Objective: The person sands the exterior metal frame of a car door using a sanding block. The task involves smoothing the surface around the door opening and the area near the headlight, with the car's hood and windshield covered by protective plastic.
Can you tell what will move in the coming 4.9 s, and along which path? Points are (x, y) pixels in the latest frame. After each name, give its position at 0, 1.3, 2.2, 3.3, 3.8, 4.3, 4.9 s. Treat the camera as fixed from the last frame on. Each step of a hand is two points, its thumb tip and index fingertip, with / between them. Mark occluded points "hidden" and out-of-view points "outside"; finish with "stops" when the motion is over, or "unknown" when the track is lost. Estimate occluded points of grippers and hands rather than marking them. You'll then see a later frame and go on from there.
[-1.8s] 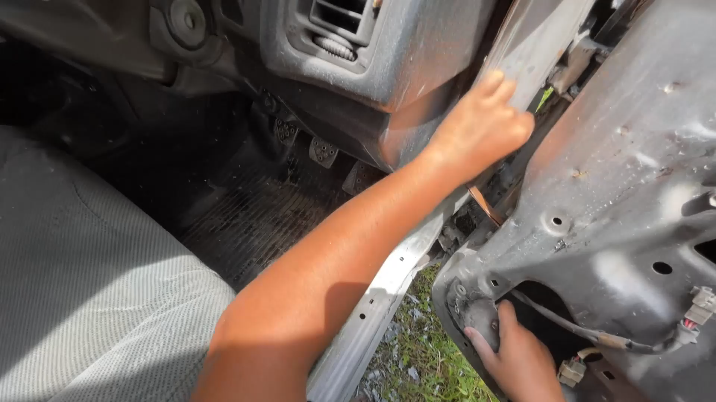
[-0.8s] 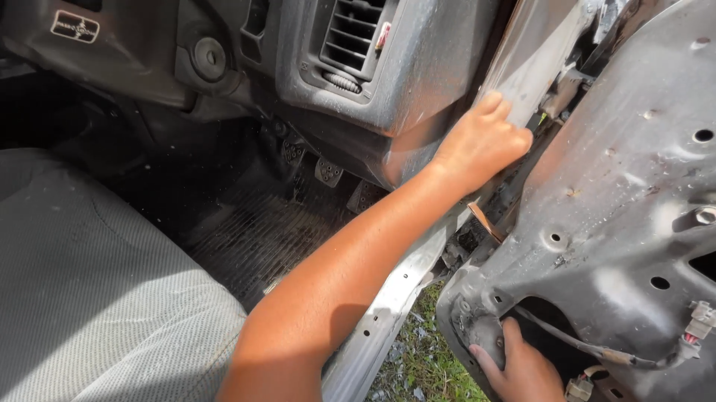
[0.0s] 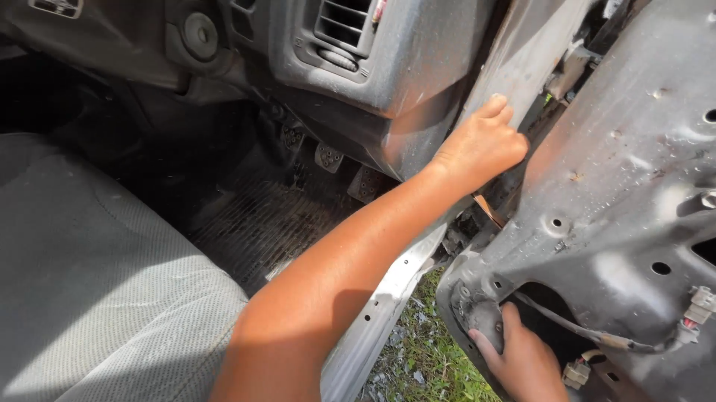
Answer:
reddish folded sandpaper: hidden hidden hidden (478, 305) (513, 260) hidden hidden
left hand: (494, 138)/(498, 159) (493, 124)/(508, 146) (430, 303)/(443, 276) (472, 326)/(474, 293) (514, 260)/(513, 272) unknown
right hand: (473, 337)/(502, 326) (474, 340)/(504, 331) (483, 331)/(488, 306) (465, 336)/(469, 307) unknown

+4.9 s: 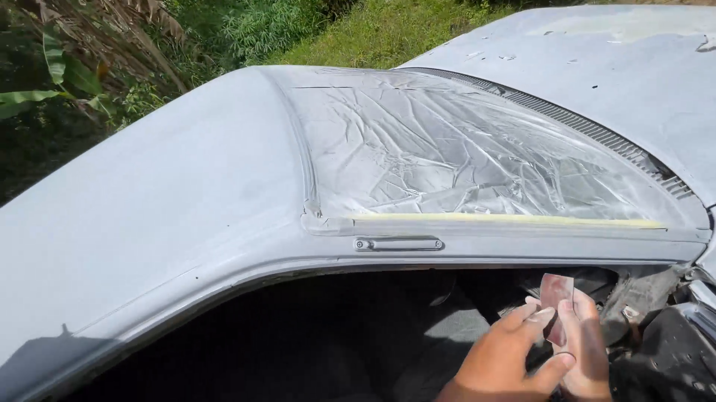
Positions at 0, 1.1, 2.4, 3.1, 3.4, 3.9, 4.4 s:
reddish folded sandpaper: (556, 304) (507, 254) (583, 223) (606, 222) (624, 219) (635, 215) (602, 223)
left hand: (568, 362)/(549, 317) (402, 237)/(403, 228) (527, 214)/(524, 212) (534, 221)/(540, 208) (538, 222)/(539, 208) (546, 209)/(544, 210) (561, 209)/(563, 212)
right hand: (566, 300)/(553, 289) (523, 244)/(530, 245) (579, 216)/(579, 222) (601, 223)/(600, 223) (620, 220)/(589, 217) (632, 208)/(607, 214) (612, 220)/(589, 226)

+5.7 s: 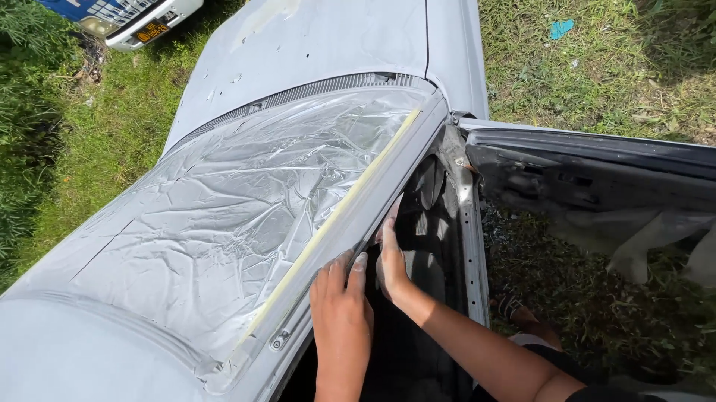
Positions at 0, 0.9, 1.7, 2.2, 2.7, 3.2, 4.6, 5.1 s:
reddish folded sandpaper: (390, 218) (369, 255) (354, 283) (365, 259) (357, 283) (315, 335) (313, 341) (328, 345)
left hand: (347, 297)/(361, 255) (302, 366)/(321, 341) (304, 377)/(321, 362) (289, 384)/(305, 357) (300, 378)/(309, 363) outside outside outside
right hand: (391, 220)/(368, 223) (372, 259)/(367, 233) (338, 285)/(349, 262) (349, 270)/(364, 253) (337, 291)/(355, 266) (298, 350)/(317, 312) (311, 356)/(326, 305) (327, 355)/(324, 347)

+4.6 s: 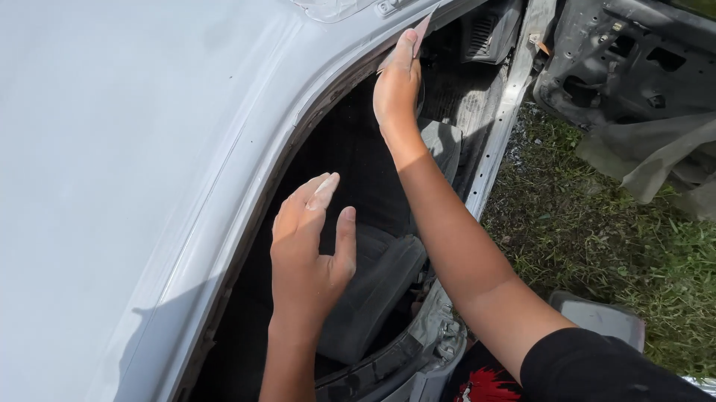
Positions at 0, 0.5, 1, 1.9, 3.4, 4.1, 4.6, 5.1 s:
reddish folded sandpaper: (409, 40) (423, 48) (393, 66) (396, 58) (410, 57) (294, 200) (259, 289) (260, 323)
left hand: (346, 212)/(338, 179) (372, 205)/(369, 181) (394, 157)/(392, 133) (400, 189)/(389, 166) (515, 63)/(502, 72) (440, 192)/(437, 187) (291, 341)/(280, 322) outside
right hand: (416, 35)/(430, 14) (417, 62)/(418, 50) (376, 89)/(394, 62) (381, 46)/(387, 43) (404, 53)/(407, 38) (285, 207)/(278, 190) (247, 286)/(239, 276) (245, 312)/(241, 310)

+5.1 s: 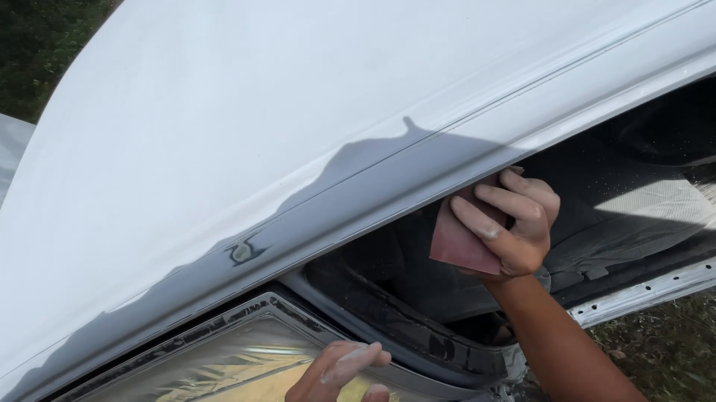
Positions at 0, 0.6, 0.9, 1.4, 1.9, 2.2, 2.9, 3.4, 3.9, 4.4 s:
reddish folded sandpaper: (465, 232) (304, 295) (340, 282) (329, 275) (328, 272) (420, 223) (418, 230) (471, 210) (474, 218) outside
left hand: (383, 381)/(382, 341) (352, 380)/(357, 352) (307, 397)/(318, 361) (330, 314)/(315, 288) (305, 305)/(304, 286) (383, 263)/(380, 240) (389, 269)/(380, 240) (438, 245)/(434, 217) (443, 233)/(446, 218) outside
right hand: (463, 211)/(452, 204) (319, 291)/(300, 280) (338, 287)/(325, 278) (329, 274)/(313, 282) (324, 266)/(293, 277) (389, 217)/(396, 206) (415, 230)/(391, 220) (461, 210)/(435, 193) (451, 220)/(430, 193) outside

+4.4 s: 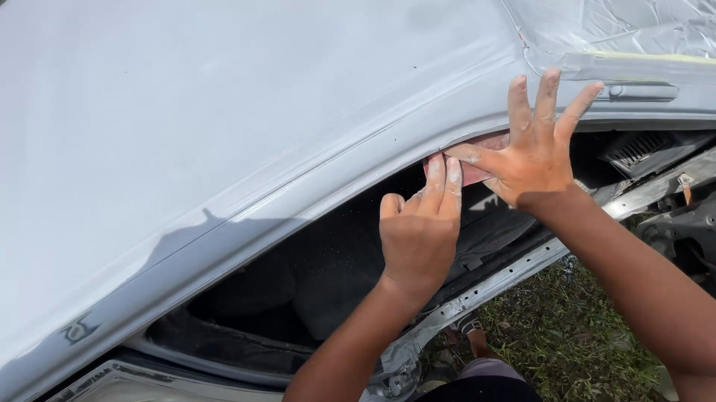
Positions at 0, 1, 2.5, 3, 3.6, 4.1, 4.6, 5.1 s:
reddish folded sandpaper: (470, 161) (469, 157) (588, 140) (503, 151) (510, 152) (456, 163) (515, 156) (589, 169)
left hand: (431, 187)/(451, 162) (484, 192)/(484, 168) (485, 292)/(485, 267) (470, 249)/(469, 220) (419, 288)/(418, 260) (423, 300)/(421, 270) (416, 310)/(413, 278) (408, 302)/(404, 271)
right hand: (446, 155)/(452, 146) (440, 163)/(460, 136) (581, 129)/(580, 122) (472, 167)/(439, 150) (497, 149)/(483, 139) (429, 189)/(400, 171) (490, 146)/(488, 144) (600, 163)/(631, 160)

